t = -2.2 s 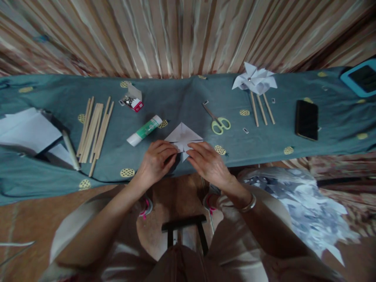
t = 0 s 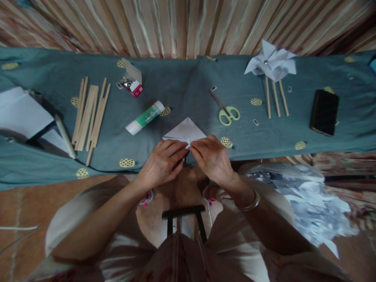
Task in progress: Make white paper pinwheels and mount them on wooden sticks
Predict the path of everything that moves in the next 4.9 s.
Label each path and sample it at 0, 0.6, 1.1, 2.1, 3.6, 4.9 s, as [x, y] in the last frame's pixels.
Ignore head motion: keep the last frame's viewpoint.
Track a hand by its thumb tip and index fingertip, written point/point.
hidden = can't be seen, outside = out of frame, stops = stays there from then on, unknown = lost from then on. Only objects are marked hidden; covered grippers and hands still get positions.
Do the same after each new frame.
white paper square for a pinwheel: [187, 137] [187, 137] [186, 137] [186, 135] [186, 129] [178, 135]
left hand: [183, 160]/[190, 152] [182, 161]/[190, 154] [183, 161]/[190, 153] [181, 157]/[184, 156] [173, 139]/[176, 132] [176, 155]/[180, 151]
right hand: [190, 147]/[188, 150] [190, 148]/[188, 152] [191, 147]/[186, 152] [198, 145]/[184, 140] [198, 131]/[192, 114] [183, 155]/[180, 149]

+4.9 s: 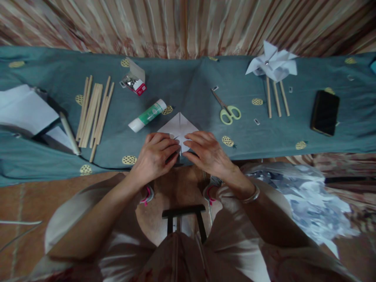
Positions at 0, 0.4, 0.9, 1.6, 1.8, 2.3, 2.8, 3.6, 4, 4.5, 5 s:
white paper square for a pinwheel: [180, 133] [179, 134] [180, 134] [179, 134] [180, 134] [179, 133] [179, 132] [178, 134] [179, 133] [182, 133] [188, 136]
left hand: [178, 153]/[182, 149] [179, 155]/[183, 152] [181, 157]/[184, 152] [181, 157]/[186, 149] [181, 157]/[186, 149] [181, 156]/[187, 151] [183, 154]/[186, 150] [183, 152]/[188, 148] [184, 152]/[187, 147] [183, 152]/[186, 146] [187, 156]/[191, 149]
right hand: [185, 153]/[182, 148] [187, 144]/[184, 146] [187, 142]/[183, 140] [186, 141]/[187, 142] [186, 141]/[187, 143] [185, 143]/[179, 144] [186, 144]/[178, 141] [184, 119]/[175, 110] [187, 125]/[187, 120] [187, 123]/[188, 124] [202, 135]/[200, 126]

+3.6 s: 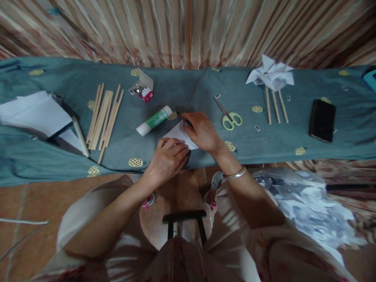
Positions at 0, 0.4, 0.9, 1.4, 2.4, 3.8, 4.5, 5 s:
white paper square for a pinwheel: [183, 138] [183, 137] [187, 137] [193, 140] [191, 143] stops
left hand: [187, 156]/[191, 151] [188, 156]/[191, 151] [187, 156]/[190, 150] [191, 159]/[195, 153] [191, 160]/[194, 156] [190, 163]/[196, 157] [190, 163]/[194, 159] [191, 163]/[193, 159]
right hand: [188, 125]/[180, 116] [191, 130]/[191, 125] [191, 128]/[192, 129] [205, 140]/[204, 131] [197, 154]/[194, 158] [196, 149]/[194, 153] [194, 149]/[188, 150] [195, 150]/[188, 151]

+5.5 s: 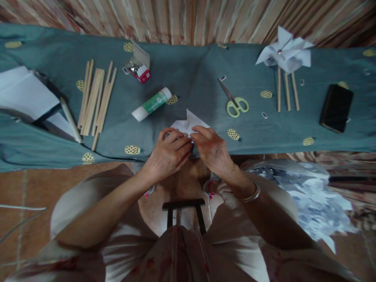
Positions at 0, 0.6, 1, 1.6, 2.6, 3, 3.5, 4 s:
white paper square for a pinwheel: [189, 129] [188, 128] [188, 128] [186, 128] [189, 123] [187, 122] [191, 128] [193, 133]
left hand: [190, 151]/[193, 147] [190, 151]/[193, 149] [190, 152]/[191, 149] [190, 154]/[192, 150] [171, 139]/[181, 136] [173, 139]/[181, 134] [180, 144]/[188, 141] [192, 159]/[197, 151]
right hand: [195, 138]/[188, 141] [194, 141]/[185, 137] [194, 140]/[185, 137] [191, 138]/[184, 136] [208, 118]/[203, 111] [203, 118]/[197, 110] [208, 124]/[206, 127] [206, 139]/[205, 142]

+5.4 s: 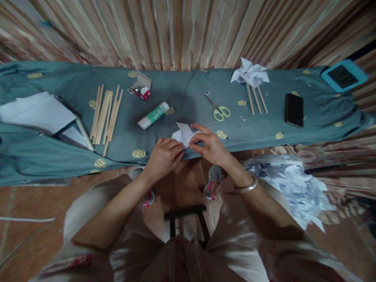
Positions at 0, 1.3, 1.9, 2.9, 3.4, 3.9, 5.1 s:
left hand: [183, 152]/[184, 149] [184, 151]/[187, 149] [183, 151]/[186, 150] [183, 150]/[186, 149] [182, 150]/[185, 149] [183, 148]/[184, 147] [173, 143]/[174, 135]
right hand: [191, 146]/[189, 146] [189, 146]/[185, 144] [188, 148]/[184, 148] [191, 146]/[183, 142] [188, 147]/[180, 144] [189, 148]/[178, 143] [191, 145]/[188, 134]

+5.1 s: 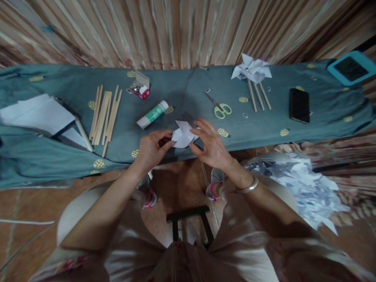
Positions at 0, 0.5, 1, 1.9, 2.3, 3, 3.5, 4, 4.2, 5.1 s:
white paper square for a pinwheel: [184, 136] [185, 137] [188, 138] [190, 137] [191, 136] [192, 136] [191, 135] [191, 135] [191, 135] [188, 136]
left hand: [173, 142]/[173, 134] [175, 141]/[175, 131] [180, 147]/[183, 140] [183, 149]/[189, 148] [184, 152]/[193, 146] [185, 153]/[195, 147] [186, 153]/[195, 147] [186, 154]/[196, 147] [186, 153]/[196, 147] [174, 143]/[179, 139]
right hand: [191, 144]/[188, 133] [194, 149]/[193, 150] [191, 153]/[190, 151] [197, 142]/[196, 146] [197, 141]/[197, 146] [197, 142]/[197, 145] [196, 141]/[197, 145] [196, 141]/[197, 145] [196, 139]/[196, 142] [191, 147]/[184, 142]

